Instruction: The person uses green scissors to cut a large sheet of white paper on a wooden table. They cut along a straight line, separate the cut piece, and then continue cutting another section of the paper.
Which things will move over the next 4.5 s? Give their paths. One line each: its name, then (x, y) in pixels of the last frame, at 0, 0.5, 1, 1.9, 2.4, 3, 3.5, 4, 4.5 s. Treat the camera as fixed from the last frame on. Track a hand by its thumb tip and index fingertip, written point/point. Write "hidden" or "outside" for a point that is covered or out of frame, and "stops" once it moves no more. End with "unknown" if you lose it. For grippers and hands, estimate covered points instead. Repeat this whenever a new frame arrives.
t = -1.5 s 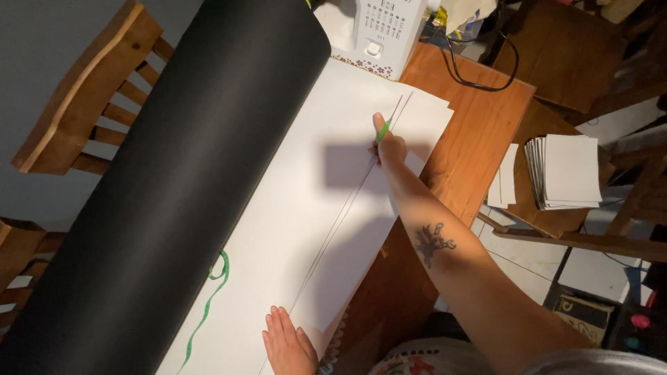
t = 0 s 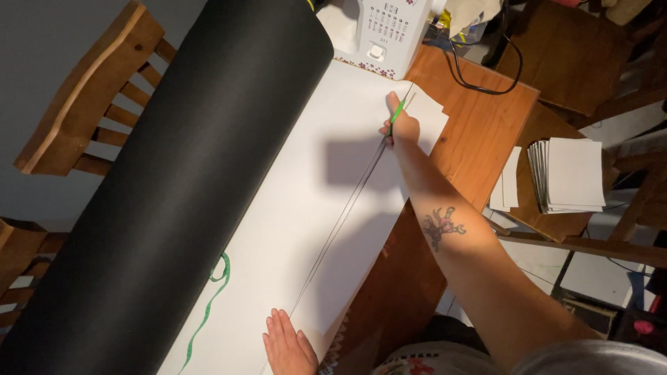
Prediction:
green-handled scissors: (399, 109) (402, 107) (448, 83) (442, 100) (456, 105) (355, 174) (340, 172) stops
long white paper strip: (333, 289) (333, 289) (333, 289) (331, 306) (349, 308) (345, 328) (325, 362) outside outside
left hand: (298, 333)/(281, 313) (298, 333)/(281, 313) (298, 333)/(281, 313) (341, 331)/(302, 310) (333, 329)/(332, 303) (354, 318)/(341, 300) outside outside outside
right hand: (390, 95)/(389, 125) (394, 91)/(392, 121) (439, 68)/(434, 96) (426, 118)/(447, 104) (468, 109)/(472, 94) (373, 174)/(366, 152) (381, 224)/(377, 215) outside outside

